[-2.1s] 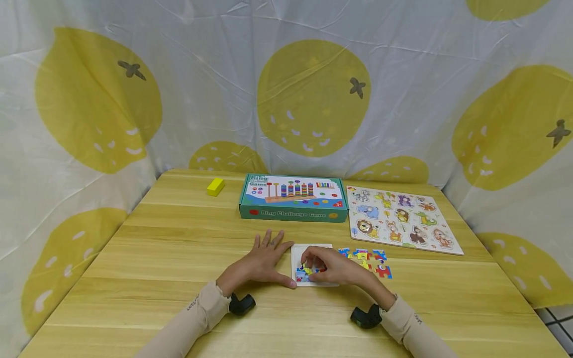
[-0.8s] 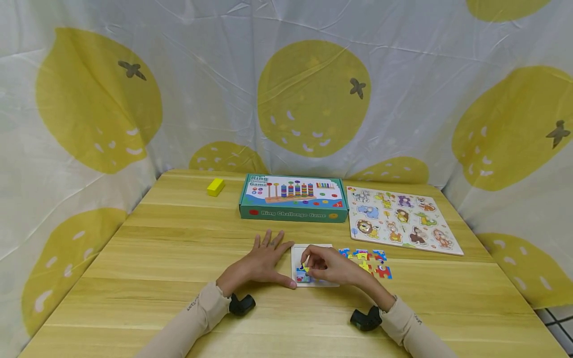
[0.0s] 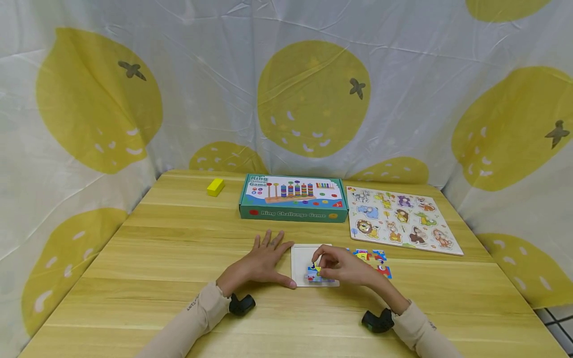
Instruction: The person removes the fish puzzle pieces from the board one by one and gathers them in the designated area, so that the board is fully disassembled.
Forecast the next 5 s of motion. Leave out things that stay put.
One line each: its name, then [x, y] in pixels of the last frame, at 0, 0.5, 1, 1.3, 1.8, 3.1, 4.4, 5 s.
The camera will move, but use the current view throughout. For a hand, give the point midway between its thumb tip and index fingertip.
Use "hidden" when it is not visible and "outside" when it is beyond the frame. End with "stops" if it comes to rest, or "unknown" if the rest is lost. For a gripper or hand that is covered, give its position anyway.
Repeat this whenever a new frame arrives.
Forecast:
blue puzzle piece with fish face: [314, 272] [325, 272] [333, 274] [340, 276] [346, 278] [353, 287] stops
right hand: [310, 270] [321, 269] [331, 270] [337, 272] [343, 274] [348, 284] [335, 274] [322, 267]

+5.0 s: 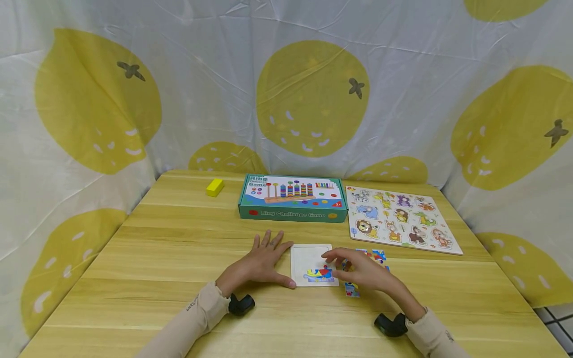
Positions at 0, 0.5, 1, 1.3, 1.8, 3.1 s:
right hand: [321, 267] [316, 269] [313, 274] stops

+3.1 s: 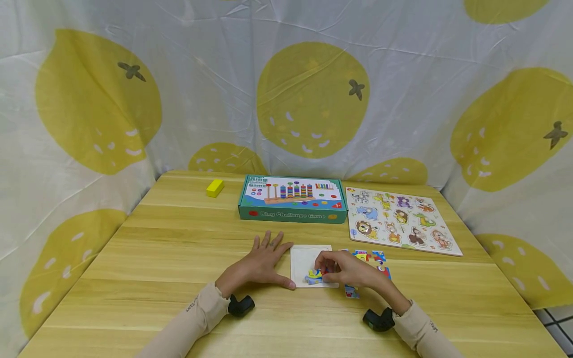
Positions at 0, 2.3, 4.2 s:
yellow and blue fish belly puzzle piece: [314, 275] [344, 271] [370, 289]
right hand: [313, 276] [346, 272] [372, 287]

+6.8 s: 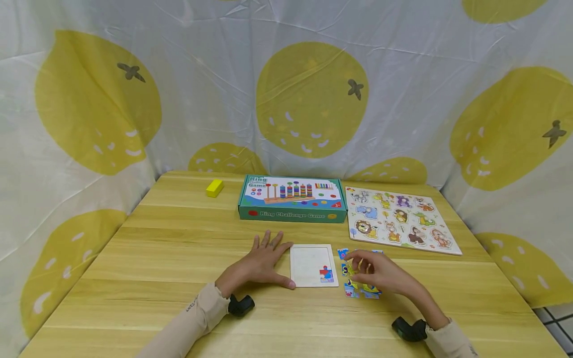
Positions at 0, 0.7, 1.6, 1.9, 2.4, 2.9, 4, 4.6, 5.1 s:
red and blue fish tail puzzle piece: [326, 274] [326, 274] [326, 274] [326, 273] [326, 272] [325, 273] [326, 272] [332, 275] [338, 275]
right hand: [342, 271] [325, 270] [321, 275] [321, 274] [322, 272] [320, 273] [320, 271] [328, 271] [334, 271]

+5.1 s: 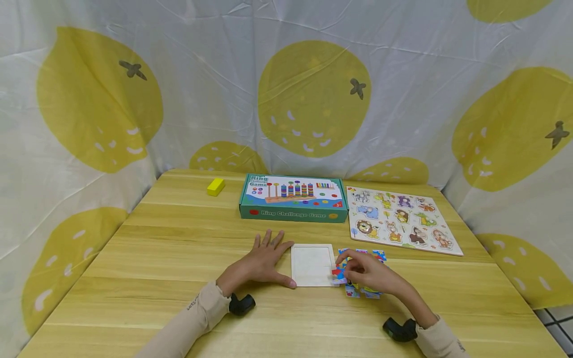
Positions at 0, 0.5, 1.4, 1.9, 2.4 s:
red and blue fish tail puzzle piece: [339, 274] [347, 276] [365, 280] [377, 283] [387, 286]
right hand: [335, 271] [343, 272] [360, 275] [372, 277] [381, 280]

